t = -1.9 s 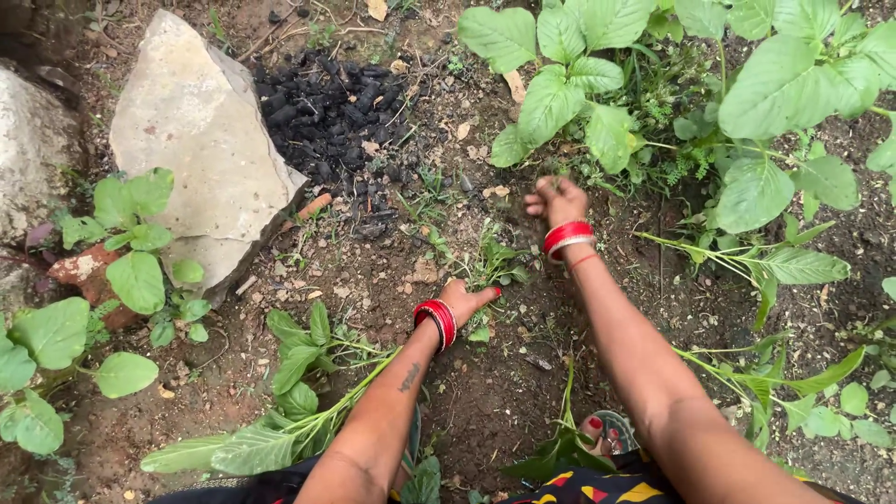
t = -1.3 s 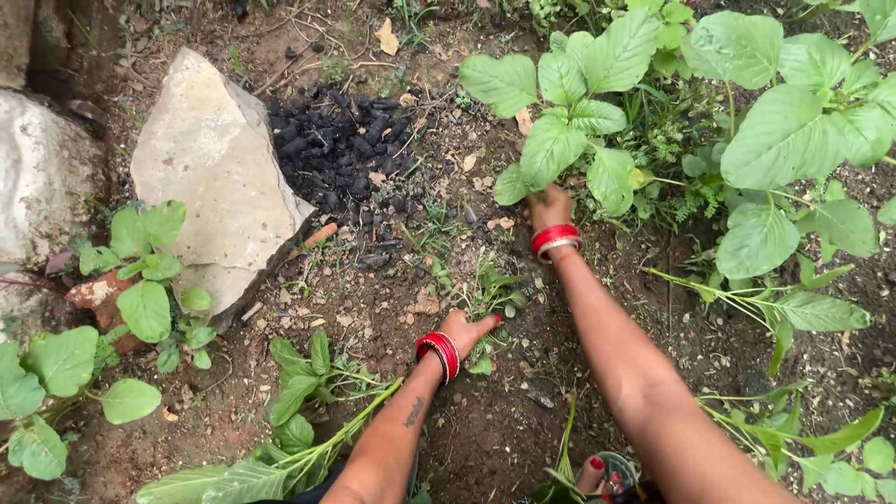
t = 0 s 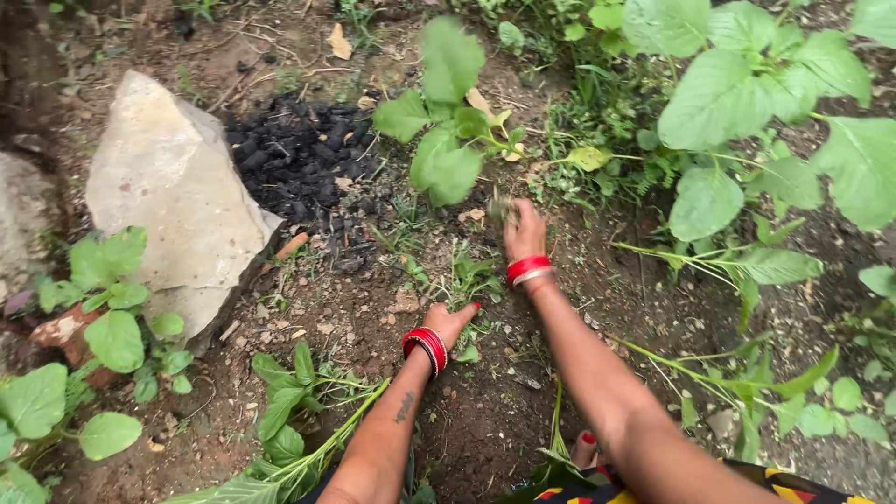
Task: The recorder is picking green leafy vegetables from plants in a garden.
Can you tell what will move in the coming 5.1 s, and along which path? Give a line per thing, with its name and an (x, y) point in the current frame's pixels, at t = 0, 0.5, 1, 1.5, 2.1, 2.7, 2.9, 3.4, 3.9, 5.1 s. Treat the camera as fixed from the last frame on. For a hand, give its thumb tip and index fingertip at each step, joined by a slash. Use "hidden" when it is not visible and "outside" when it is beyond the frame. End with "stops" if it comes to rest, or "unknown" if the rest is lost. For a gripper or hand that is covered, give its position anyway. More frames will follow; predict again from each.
bunch of small weeds: (469, 281) (471, 286) (472, 286) (472, 286) (472, 288) (472, 285) (473, 286) (474, 284) (472, 284) (511, 269)
large-leaved amaranth top: (756, 77) (756, 77) (756, 77) (756, 77) (756, 77) (756, 77) (756, 77) (756, 77) (762, 87) (604, 202)
left hand: (476, 308)/(456, 323) (478, 314)/(461, 330) (478, 314)/(460, 329) (480, 315)/(461, 328) (479, 315)/(462, 330) (478, 313)/(459, 329) (480, 314)/(461, 330) (479, 313)/(457, 324) (477, 313)/(458, 329) (533, 280)/(519, 302)
right hand: (514, 212)/(517, 203) (574, 206)/(574, 200) (576, 206)/(585, 189) (549, 225)/(546, 223) (605, 205)/(617, 204) (643, 214)/(645, 215) (632, 212)/(646, 199) (626, 190)/(629, 181) (750, 150)/(736, 156) (555, 292)/(562, 278)

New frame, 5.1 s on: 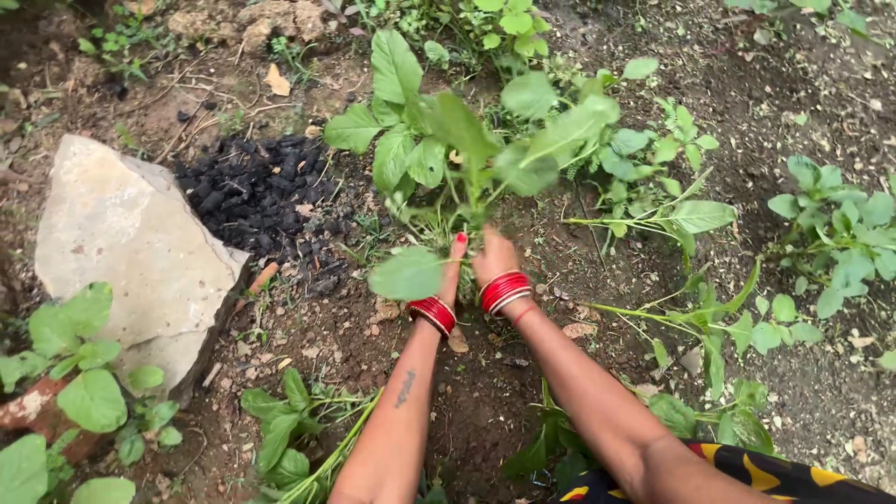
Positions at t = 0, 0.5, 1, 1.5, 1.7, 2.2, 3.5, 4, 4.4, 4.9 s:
bunch of small weeds: (437, 238) (420, 242) (494, 187) (574, 126) (613, 105) (891, 243) hidden hidden hidden hidden
large-leaved amaranth top: (497, 157) (367, 157) (524, 135) (615, 68) (668, 58) outside hidden hidden hidden hidden
leafy stem with pointed leaves: (675, 220) (675, 220) (675, 220) (675, 220) (675, 220) (675, 220) (675, 220) (675, 220) (648, 242) (507, 260)
left hand: (458, 241)/(452, 266) (423, 227)/(418, 226) (490, 219)/(480, 215) (561, 157)/(550, 139) (605, 142)/(590, 134) outside/(892, 257) (864, 135)/(859, 112) (542, 226)/(544, 218) (462, 257)/(461, 248) (472, 299)/(454, 275)
right hand: (478, 246)/(482, 234) (444, 226)/(437, 222) (482, 201)/(479, 203) (579, 133)/(553, 139) (610, 125)/(577, 136) (839, 250)/(818, 246) (819, 130)/(818, 108) (520, 238)/(520, 230) (579, 243)/(575, 238) (568, 241)/(565, 231)

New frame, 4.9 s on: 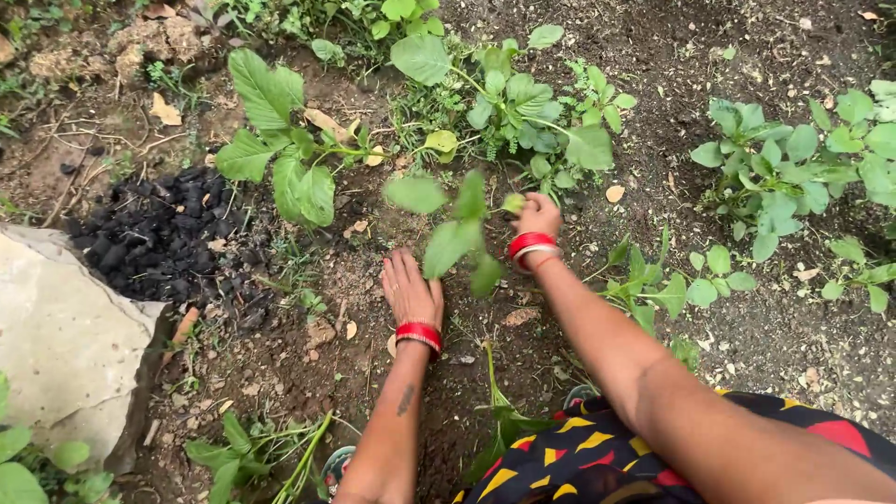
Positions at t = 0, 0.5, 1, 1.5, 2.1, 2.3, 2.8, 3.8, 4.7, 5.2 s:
leafy stem with pointed leaves: (459, 231) (586, 192) (384, 219) (413, 274) stops
left hand: (433, 275)/(412, 254) (450, 290)/(433, 269) (479, 219)/(470, 208) (484, 283)/(457, 251) (481, 287)/(458, 255) (482, 287)/(458, 256) (479, 286)/(455, 257) stops
right hand: (525, 202)/(521, 192) (553, 194)/(548, 202) (546, 191)/(549, 182) (639, 161)/(630, 166) (573, 162)/(574, 157) (600, 170)/(596, 173) (574, 167)/(573, 165) (549, 166)/(551, 159) (539, 162)/(542, 141) (552, 149)/(549, 149)

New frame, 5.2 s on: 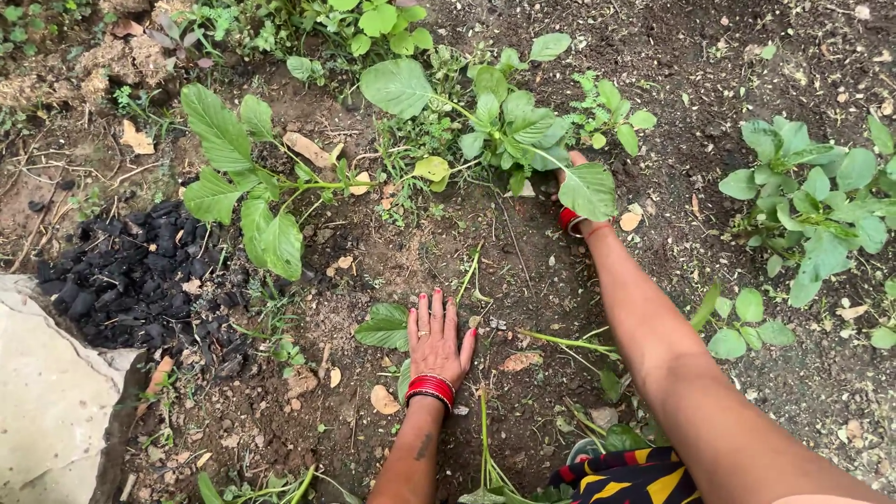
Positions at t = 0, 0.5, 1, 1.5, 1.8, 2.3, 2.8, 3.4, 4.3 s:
small green weed sprig: hidden (596, 147) (678, 181) hidden hidden hidden hidden hidden hidden
right hand: (558, 167)/(555, 167) (575, 192)/(576, 185) (640, 190)/(627, 203) (594, 203)/(595, 185) (594, 199)/(600, 189) (614, 168)/(615, 169) (567, 145)/(580, 130) (578, 139)/(580, 131) (517, 163)/(518, 166)

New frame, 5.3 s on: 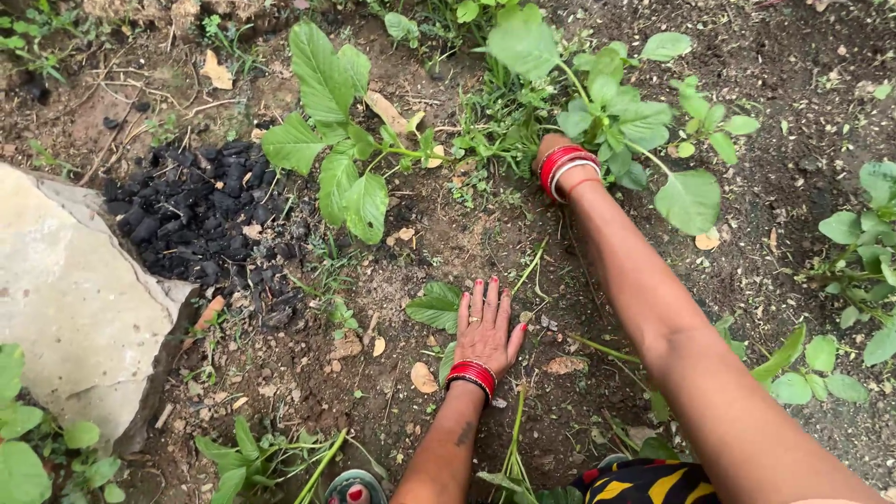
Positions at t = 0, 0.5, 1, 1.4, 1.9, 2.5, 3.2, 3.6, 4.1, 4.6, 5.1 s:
leafy stem with pointed leaves: (445, 307) (445, 307) (445, 314) (501, 338) (541, 352) stops
handful of thin green sprigs: hidden (528, 134) (494, 172) (486, 159) (385, 244) (394, 278) (381, 285) (381, 280) (386, 276) stops
left hand: (523, 326)/(504, 291) (524, 322)/(504, 286) (509, 289)/(498, 274) (502, 291)/(495, 276) (418, 249)/(425, 262) (410, 292)/(413, 315) (401, 299)/(405, 322) (398, 297)/(404, 319) (405, 292)/(410, 317) stops
right hand: (539, 164)/(548, 162) (537, 157)/(554, 153) (507, 200)/(503, 183) (499, 196)/(494, 188) (449, 263)/(437, 255) (548, 157)/(558, 160) (542, 144)/(555, 143) (539, 131)/(554, 127) (458, 168)/(455, 168) (524, 160)/(518, 156) (491, 169)/(489, 165)

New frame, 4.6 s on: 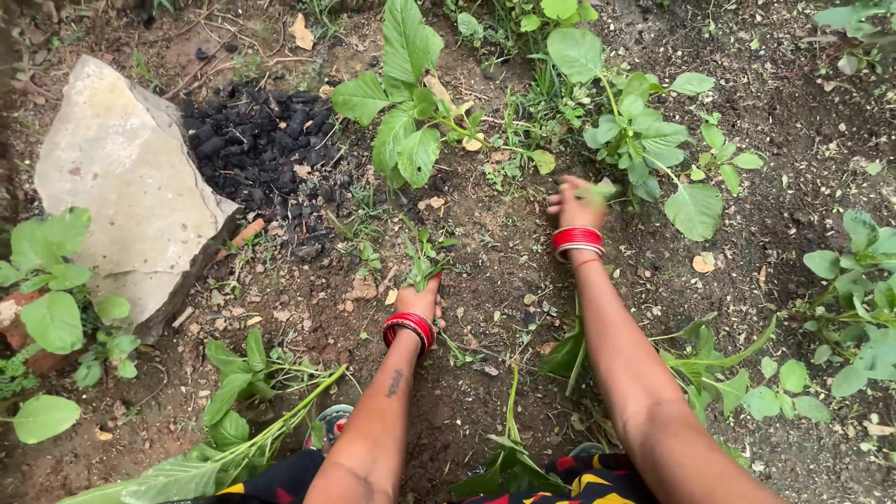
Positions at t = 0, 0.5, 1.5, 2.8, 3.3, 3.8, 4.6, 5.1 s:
handful of thin green sprigs: (424, 258) (423, 256) (422, 255) (422, 256) (418, 257) (399, 250) (275, 288) (277, 284)
small weed tuft: hidden hidden hidden (529, 163) (530, 207) (476, 219) (358, 268) (402, 203)
left hand: (435, 279)/(438, 300) (433, 280)/(437, 300) (432, 277)/(436, 297) (434, 275)/(436, 298) (430, 275)/(430, 297) (416, 270)/(417, 295) (300, 292)/(319, 310) (302, 288)/(322, 309)
right hand: (569, 183)/(565, 178) (536, 187)/(535, 183) (522, 181)/(521, 180) (512, 166)/(509, 163) (517, 212)/(515, 202) (476, 225)/(480, 213) (375, 285)/(367, 268) (379, 203)/(377, 206)

